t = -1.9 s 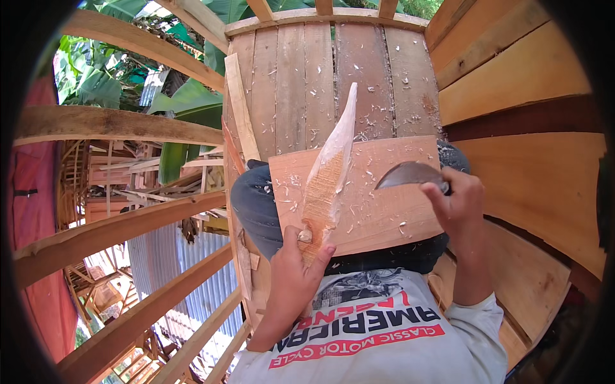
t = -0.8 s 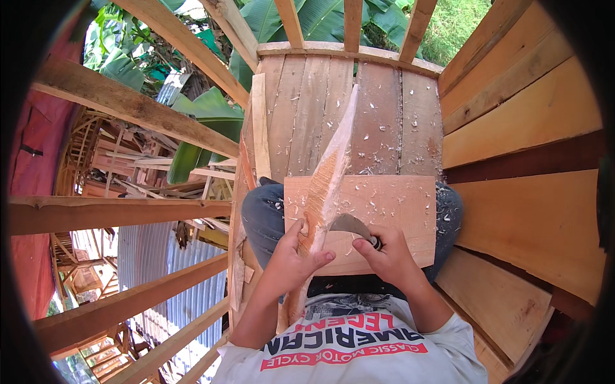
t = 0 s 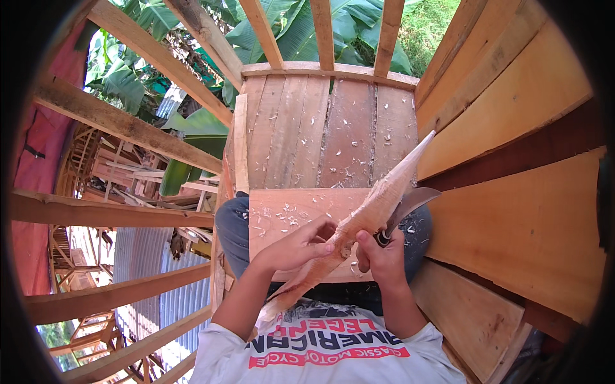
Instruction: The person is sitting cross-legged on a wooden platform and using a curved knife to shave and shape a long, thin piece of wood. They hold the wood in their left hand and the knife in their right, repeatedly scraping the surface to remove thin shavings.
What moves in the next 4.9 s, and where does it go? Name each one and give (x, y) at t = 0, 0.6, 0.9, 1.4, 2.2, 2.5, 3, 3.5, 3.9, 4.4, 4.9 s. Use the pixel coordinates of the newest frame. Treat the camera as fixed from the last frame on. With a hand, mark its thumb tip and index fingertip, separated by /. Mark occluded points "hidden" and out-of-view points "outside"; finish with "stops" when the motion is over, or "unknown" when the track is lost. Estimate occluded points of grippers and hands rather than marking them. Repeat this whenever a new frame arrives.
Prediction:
long pointed piece of wood: (348, 233) (354, 233) (353, 236) (366, 233) (354, 206) (346, 175) (360, 205) (361, 194) (394, 215) (374, 198) (363, 191)
curved knife: (399, 213) (408, 205) (408, 206) (430, 201) (414, 193) (321, 244) (390, 191) (350, 248) (436, 199) (376, 224) (343, 251)
right hand: (359, 229)/(358, 232) (380, 217)/(377, 228) (381, 215)/(375, 224) (408, 211)/(391, 217) (412, 201)/(384, 216) (322, 252)/(340, 258) (379, 206)/(398, 220) (336, 259)/(372, 250) (417, 211)/(428, 226) (364, 231)/(395, 233) (329, 258)/(361, 252)

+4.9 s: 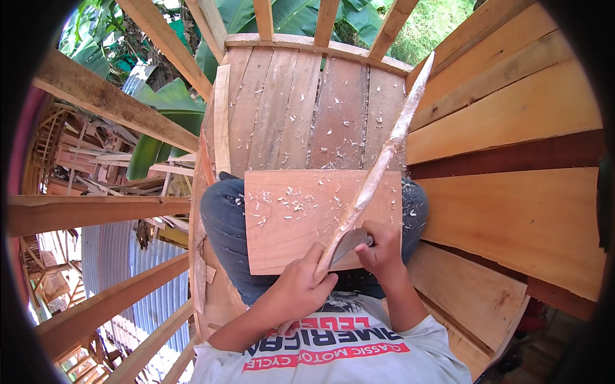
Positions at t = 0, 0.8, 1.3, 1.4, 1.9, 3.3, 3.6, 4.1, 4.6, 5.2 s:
long pointed piece of wood: (377, 175) (362, 169) (247, 150) (245, 155) (262, 151) (246, 136) (249, 136) (215, 141) (202, 129) (235, 124)
curved knife: (355, 238) (347, 225) (400, 191) (396, 191) (414, 201) (407, 194) (405, 194) (432, 202) (427, 206) (418, 201)
rectangular plywood board: (323, 220) (323, 220) (326, 220) (327, 221) (327, 224) (322, 227) (322, 228) (334, 235) (328, 228) (322, 223)
left hand: (336, 278)/(331, 259) (336, 254)/(324, 242) (250, 225)/(236, 214) (247, 225)/(233, 215) (255, 230)/(240, 224) (260, 225)/(238, 223) (258, 226)/(237, 222) (253, 252)/(239, 230) (242, 237)/(229, 213) (242, 226)/(228, 206)
right hand: (344, 247)/(369, 238) (350, 233)/(363, 236) (391, 204)/(401, 202) (392, 204)/(402, 200) (393, 216)/(394, 215) (392, 211)/(395, 211) (392, 211)/(395, 214) (407, 215)/(408, 218) (402, 219)/(404, 219) (402, 216)/(403, 216)

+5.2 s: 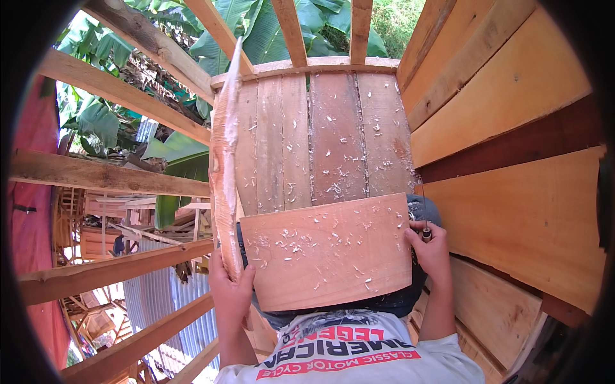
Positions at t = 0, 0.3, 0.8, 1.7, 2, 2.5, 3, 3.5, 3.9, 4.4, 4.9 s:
long pointed piece of wood: (224, 178) (298, 165) (353, 187) (336, 194) (347, 195) (348, 196) (343, 193) (317, 181) (331, 187) (313, 189) (355, 184)
curved knife: (424, 211) (380, 227) (366, 238) (341, 247) (355, 245) (360, 243) (364, 232) (334, 241) (323, 248) (406, 197) (349, 236)
left hand: (249, 266)/(233, 250) (293, 263)/(276, 245) (319, 301)/(314, 269) (319, 296)/(309, 265) (324, 302)/(311, 277) (325, 304)/(313, 279) (325, 300)/(311, 274) (299, 281)/(286, 251) (309, 288)/(299, 253) (306, 293)/(294, 265) (321, 306)/(315, 265)
right hand: (408, 231)/(410, 229) (379, 240)/(388, 237) (359, 251)/(407, 231) (337, 261)/(377, 244) (348, 256)/(399, 237) (352, 254)/(407, 235) (357, 242)/(407, 228) (357, 284)/(348, 268) (353, 282)/(346, 264) (396, 250)/(396, 230) (360, 275)/(363, 256)

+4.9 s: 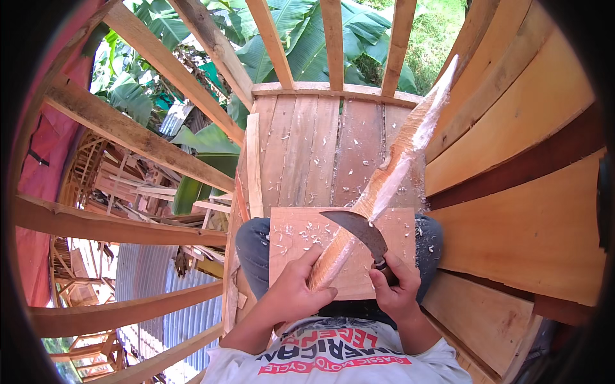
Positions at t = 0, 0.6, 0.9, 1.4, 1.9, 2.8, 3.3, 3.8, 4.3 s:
long pointed piece of wood: (378, 190) (381, 191) (385, 191) (385, 193) (380, 202) (375, 199) (378, 203) (375, 200) (354, 193)
curved knife: (367, 233) (353, 254) (374, 229) (350, 263) (426, 201) (389, 226) (362, 262) (375, 243) (445, 210)
left hand: (333, 293)/(333, 257) (338, 287)/(337, 250) (335, 289)/(336, 256) (339, 288)/(339, 256) (335, 294)/(330, 269) (337, 292)/(332, 264) (339, 289)/(335, 263) (340, 292)/(333, 262) (340, 281)/(326, 256)
right hand: (372, 270)/(376, 252) (373, 289)/(367, 276) (387, 263)/(389, 254) (378, 279)/(375, 271) (411, 250)/(407, 249) (406, 253)/(401, 248) (389, 275)/(385, 269) (386, 273)/(391, 251) (416, 242)/(423, 235)

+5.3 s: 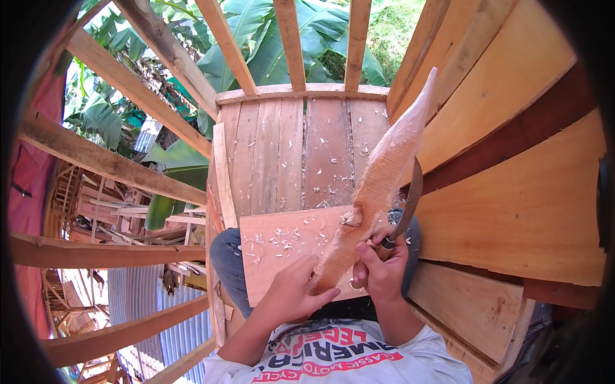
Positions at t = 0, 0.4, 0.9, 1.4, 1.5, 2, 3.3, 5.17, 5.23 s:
long pointed piece of wood: (354, 228) (353, 232) (328, 212) (334, 230) (335, 232) (328, 239) (333, 244) (340, 238) (336, 238)
curved knife: (409, 209) (411, 210) (338, 245) (339, 265) (345, 264) (354, 252) (354, 247) (349, 252) (340, 265)
left hand: (337, 291)/(322, 268) (341, 276)/(341, 259) (323, 279)/(318, 244) (320, 290)/(320, 252) (317, 291)/(315, 253) (317, 295)/(308, 261) (316, 307)/(314, 271) (317, 316)/(329, 296) (314, 313)/(326, 294)
right hand: (360, 245)/(377, 239) (371, 245)/(382, 242) (341, 270)/(342, 266) (333, 277)/(361, 268) (336, 276)/(368, 264) (343, 266)/(375, 258) (338, 266)/(367, 262) (345, 261)/(379, 254) (335, 272)/(368, 265)

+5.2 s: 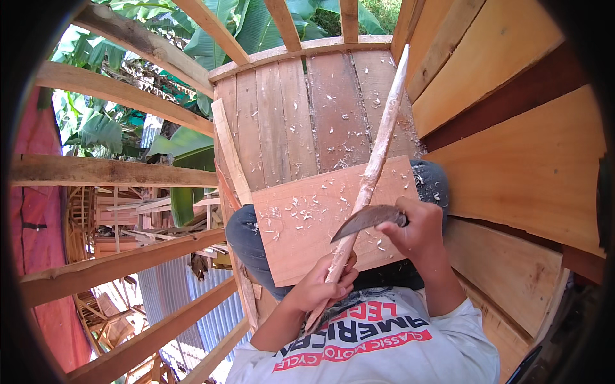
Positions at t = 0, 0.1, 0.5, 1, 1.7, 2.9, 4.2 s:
long pointed piece of wood: (363, 200) (359, 201) (369, 207) (347, 208) (356, 208) (367, 173) (377, 216)
curved knife: (375, 216) (366, 231) (384, 207) (354, 236) (362, 239) (419, 214) (427, 196)
left hand: (346, 291)/(358, 266) (343, 288)/(355, 264) (349, 296)/(352, 273) (335, 291)/(342, 272) (340, 287)/(347, 269) (376, 252)/(349, 208) (369, 251)/(366, 233)
right hand: (372, 227)/(408, 215) (362, 240)/(397, 228) (374, 222)/(417, 203) (346, 250)/(383, 230) (351, 251)/(380, 233) (412, 239)/(395, 242) (405, 213)/(388, 226)

